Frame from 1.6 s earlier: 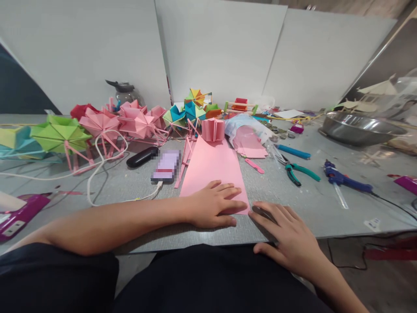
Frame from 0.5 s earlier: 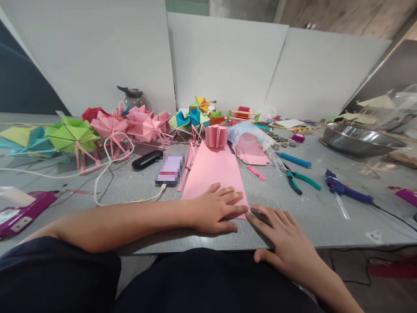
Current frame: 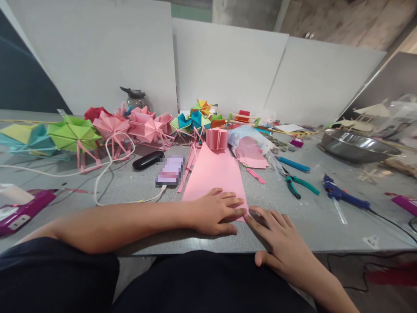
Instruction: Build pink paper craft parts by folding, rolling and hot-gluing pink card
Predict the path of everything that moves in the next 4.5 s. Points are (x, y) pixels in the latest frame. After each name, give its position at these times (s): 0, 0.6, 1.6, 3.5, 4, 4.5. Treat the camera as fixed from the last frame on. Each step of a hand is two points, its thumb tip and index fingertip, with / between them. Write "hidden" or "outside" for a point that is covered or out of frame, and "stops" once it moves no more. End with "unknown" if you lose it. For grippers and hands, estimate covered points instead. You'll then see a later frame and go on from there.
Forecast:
right hand: (249, 267)/(240, 217) (245, 266)/(239, 215) (255, 249)/(246, 213) (243, 245)/(237, 211) (244, 241)/(235, 214) (242, 245)/(234, 216)

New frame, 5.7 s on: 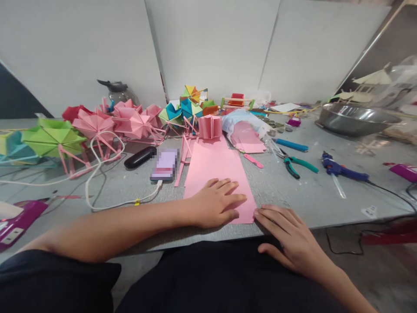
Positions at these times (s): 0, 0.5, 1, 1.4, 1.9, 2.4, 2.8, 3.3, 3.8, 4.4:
left hand: (240, 216)/(245, 200) (241, 223)/(250, 204) (241, 223)/(250, 204) (240, 224)/(247, 210) (240, 233)/(248, 229) (239, 230)/(245, 207) (241, 232)/(244, 207) (239, 231)/(243, 220) (238, 233)/(244, 202) (238, 230)/(245, 202)
right hand: (256, 247)/(249, 216) (256, 247)/(249, 219) (251, 250)/(247, 217) (243, 249)/(243, 214) (251, 242)/(247, 214) (251, 240)/(247, 219) (244, 242)/(239, 216) (243, 242)/(240, 214) (247, 237)/(242, 219) (245, 240)/(239, 219)

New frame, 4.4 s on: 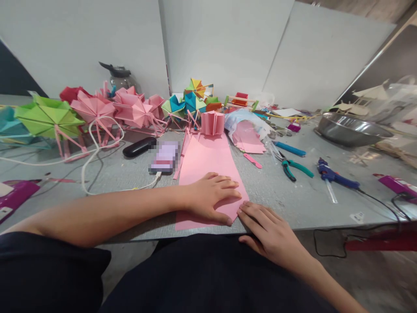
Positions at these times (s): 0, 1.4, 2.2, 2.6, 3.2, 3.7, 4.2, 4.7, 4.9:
pink card sheet: (210, 175) (210, 176) (210, 174) (210, 174) (208, 173) (208, 172) (207, 172) (221, 178) (221, 177)
left hand: (233, 225)/(242, 199) (229, 200)/(241, 196) (230, 197)/(243, 192) (234, 201)/(244, 196) (226, 211)/(242, 183) (231, 212)/(243, 187) (227, 205)/(239, 180) (233, 206)/(235, 198) (232, 208)/(235, 199)
right hand: (239, 235)/(234, 214) (233, 235)/(227, 208) (226, 246)/(223, 201) (231, 244)/(226, 206) (221, 247)/(216, 198) (226, 232)/(216, 199) (231, 193)/(226, 200) (246, 201)/(242, 209) (248, 207)/(241, 210)

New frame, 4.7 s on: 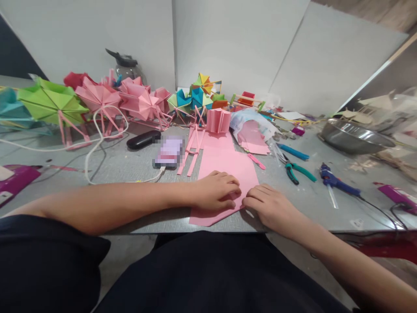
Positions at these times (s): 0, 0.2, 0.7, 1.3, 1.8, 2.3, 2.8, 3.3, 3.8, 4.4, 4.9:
left hand: (235, 204)/(238, 197) (234, 206)/(237, 197) (230, 198)/(236, 197) (228, 189)/(240, 186) (225, 201)/(223, 196) (205, 214)/(207, 216) (221, 234)/(219, 206) (229, 242)/(216, 188) (223, 247)/(215, 189) (226, 239)/(218, 186) (216, 202)/(217, 177)
right hand: (249, 200)/(244, 208) (251, 207)/(243, 209) (237, 244)/(238, 200) (234, 243)/(227, 187) (227, 232)/(221, 184) (234, 253)/(222, 213) (229, 263)/(218, 201) (227, 237)/(219, 190) (225, 245)/(220, 199) (225, 233)/(217, 186) (226, 183)/(226, 186)

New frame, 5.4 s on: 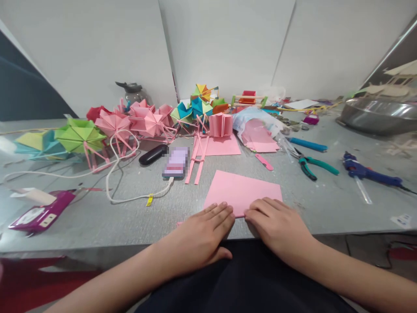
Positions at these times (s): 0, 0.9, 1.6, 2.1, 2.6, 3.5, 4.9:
pink card sheet: (241, 194) (237, 188) (239, 186) (236, 181) (233, 178) (237, 195) (229, 181)
left hand: (235, 259)/(236, 219) (245, 271)/(237, 205) (241, 252)/(236, 197) (241, 239)/(235, 187) (236, 217)/(230, 176) (241, 254)/(234, 199) (217, 182)/(219, 174)
right hand: (252, 217)/(247, 221) (246, 240)/(235, 189) (256, 254)/(241, 197) (246, 224)/(236, 181) (239, 181)/(239, 183) (253, 227)/(249, 197) (242, 171)/(237, 169)

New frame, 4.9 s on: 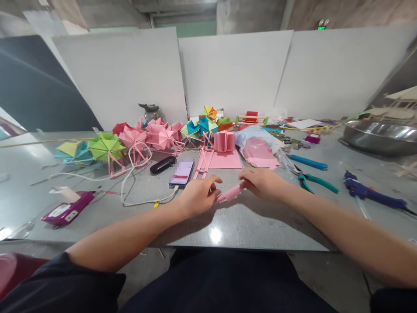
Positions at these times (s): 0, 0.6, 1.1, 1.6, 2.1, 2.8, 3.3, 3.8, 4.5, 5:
pink card sheet: (230, 192) (221, 199) (221, 191) (267, 140) (261, 148) (222, 192) (211, 192) (206, 185) (215, 185) (223, 181)
left hand: (218, 192)/(221, 185) (233, 196)/(230, 198) (216, 170)/(213, 176) (223, 190)/(226, 179) (229, 191)/(237, 187) (225, 186)/(225, 187) (205, 163)/(204, 162) (191, 149)/(190, 148) (202, 154)/(195, 144) (224, 203)/(223, 209)
right hand: (242, 183)/(238, 181) (232, 188)/(234, 182) (232, 190)/(229, 192) (262, 159)/(269, 163) (259, 163)/(263, 165) (239, 189)/(233, 195) (228, 207)/(226, 211) (235, 210)/(231, 216) (236, 198)/(231, 200) (234, 196)/(236, 197)

